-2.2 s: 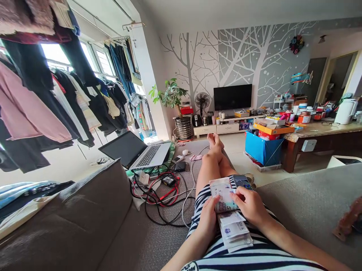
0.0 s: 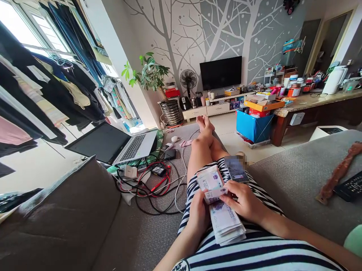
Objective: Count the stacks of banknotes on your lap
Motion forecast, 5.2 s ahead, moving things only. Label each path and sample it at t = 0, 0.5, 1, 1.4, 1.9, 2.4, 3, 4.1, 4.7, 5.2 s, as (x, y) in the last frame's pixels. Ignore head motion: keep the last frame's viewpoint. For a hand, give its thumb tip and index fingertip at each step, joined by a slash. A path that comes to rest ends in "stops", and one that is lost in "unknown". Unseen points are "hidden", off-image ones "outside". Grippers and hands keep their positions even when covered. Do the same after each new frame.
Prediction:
right hand: (222, 198)/(225, 198) (226, 204)/(221, 207) (225, 195)/(232, 202) (224, 192)/(233, 199) (226, 208)/(224, 210) (227, 209)/(224, 212) (228, 209)/(224, 212) (227, 199)/(231, 204) (223, 194)/(231, 199) (224, 197)/(228, 201)

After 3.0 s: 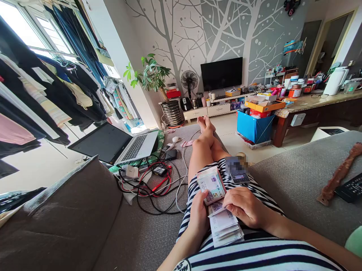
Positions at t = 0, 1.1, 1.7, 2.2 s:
left hand: (209, 189)/(212, 180) (211, 191)/(213, 185) (207, 189)/(212, 187) (208, 191)/(215, 190)
right hand: (229, 208)/(225, 212) (228, 199)/(232, 204) (224, 193)/(232, 199) (225, 197)/(229, 200)

